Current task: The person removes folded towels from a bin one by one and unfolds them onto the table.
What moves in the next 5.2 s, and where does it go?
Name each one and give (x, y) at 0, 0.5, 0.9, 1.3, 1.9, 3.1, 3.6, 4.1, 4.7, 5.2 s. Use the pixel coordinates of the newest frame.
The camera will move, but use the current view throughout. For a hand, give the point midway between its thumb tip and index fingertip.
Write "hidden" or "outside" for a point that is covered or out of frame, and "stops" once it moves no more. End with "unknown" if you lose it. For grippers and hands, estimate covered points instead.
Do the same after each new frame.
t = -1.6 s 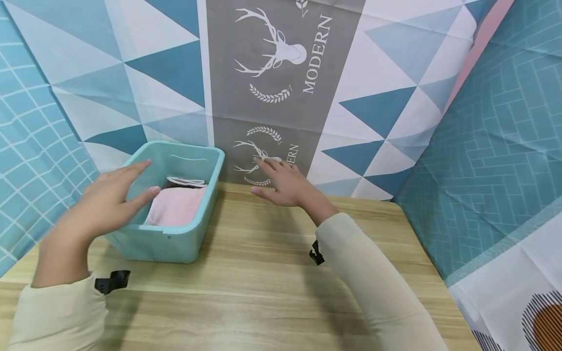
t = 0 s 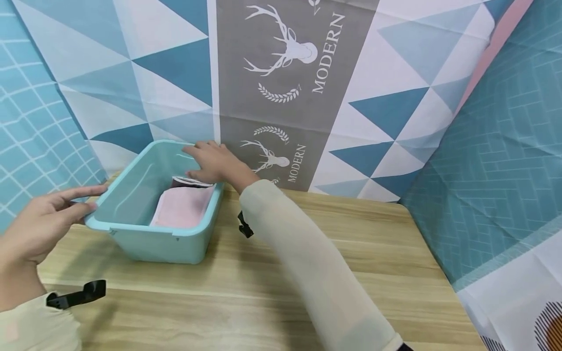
pink towel: (182, 208) (182, 208) (182, 208) (182, 208) (182, 208) (181, 205) (179, 202) (173, 199) (176, 183) (194, 162)
right hand: (175, 160) (173, 171) (167, 178) (178, 188) (183, 192) (188, 188) (182, 185) (172, 179) (168, 154) (198, 121)

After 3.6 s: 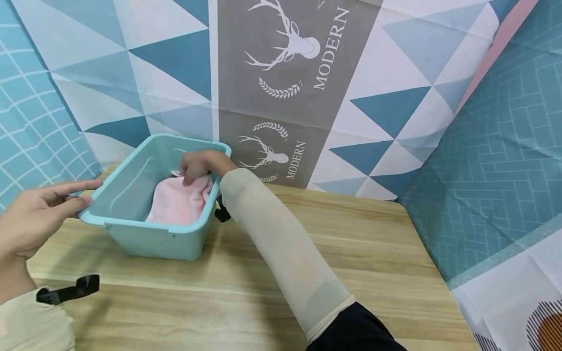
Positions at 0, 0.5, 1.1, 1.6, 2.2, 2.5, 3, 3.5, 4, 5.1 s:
pink towel: (179, 201) (174, 196) (176, 176) (198, 151) (272, 178) (287, 207) (290, 260) (294, 250) stops
left hand: (85, 189) (85, 187) (89, 189) (89, 190) (87, 189) (87, 189) (90, 187) (87, 189) (84, 185) (155, 165)
right hand: (179, 181) (169, 175) (165, 149) (198, 116) (271, 142) (285, 176) (293, 223) (296, 216) (296, 220) (301, 224)

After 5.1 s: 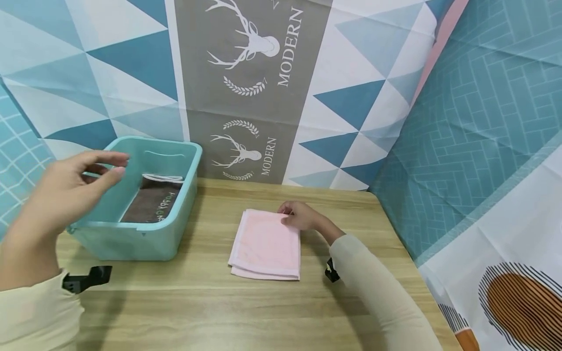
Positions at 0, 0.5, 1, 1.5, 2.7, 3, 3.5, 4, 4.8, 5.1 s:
pink towel: (266, 244) (267, 244) (267, 244) (268, 243) (279, 248) (276, 248) (281, 245) (282, 243) (293, 240) (299, 240)
left hand: (117, 165) (215, 182) (258, 212) (246, 249) (252, 253) (250, 244) (257, 254) (256, 245) (274, 253) (281, 252)
right hand: (275, 218) (281, 219) (281, 224) (278, 250) (296, 247) (287, 248) (289, 241) (290, 241) (300, 251) (307, 251)

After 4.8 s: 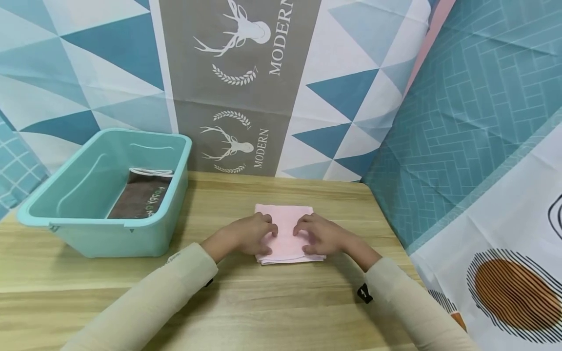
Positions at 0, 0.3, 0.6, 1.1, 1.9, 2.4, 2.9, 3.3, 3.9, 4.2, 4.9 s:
pink towel: (287, 233) (293, 233) (306, 232) (321, 233) (323, 232) (323, 232) (323, 232) (323, 231) (323, 232) (324, 233) (319, 231)
left hand: (268, 247) (274, 246) (290, 246) (305, 245) (323, 259) (334, 259) (346, 257) (340, 257) (340, 240) (332, 226) (292, 211)
right hand: (294, 244) (301, 244) (315, 244) (330, 244) (344, 227) (356, 236) (355, 242) (355, 241) (351, 242) (348, 243) (347, 245)

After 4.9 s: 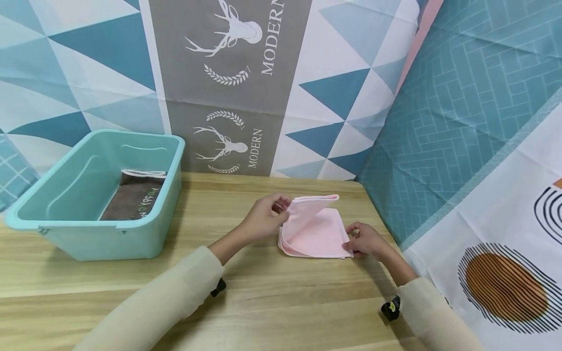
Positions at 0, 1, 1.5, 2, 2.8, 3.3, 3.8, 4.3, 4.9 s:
pink towel: (313, 229) (299, 240) (301, 239) (301, 238) (295, 238) (285, 233) (283, 233) (282, 233) (280, 239)
left hand: (286, 210) (252, 263) (302, 264) (310, 269) (278, 233) (232, 203) (227, 202) (240, 223) (239, 248)
right hand: (341, 243) (341, 243) (342, 242) (341, 243) (341, 243) (341, 243) (341, 243) (320, 229) (305, 242)

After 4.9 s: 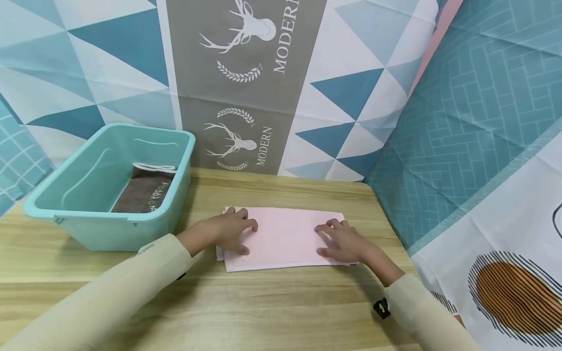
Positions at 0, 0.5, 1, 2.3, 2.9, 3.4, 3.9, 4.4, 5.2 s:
pink towel: (286, 238) (284, 249) (284, 248) (283, 248) (282, 247) (281, 241) (282, 223) stops
left hand: (246, 245) (240, 256) (233, 272) (222, 273) (225, 260) (232, 200) (227, 170) (227, 164) (223, 172)
right hand: (312, 242) (314, 255) (334, 270) (347, 267) (349, 254) (344, 214) (343, 187) (333, 173) (324, 178)

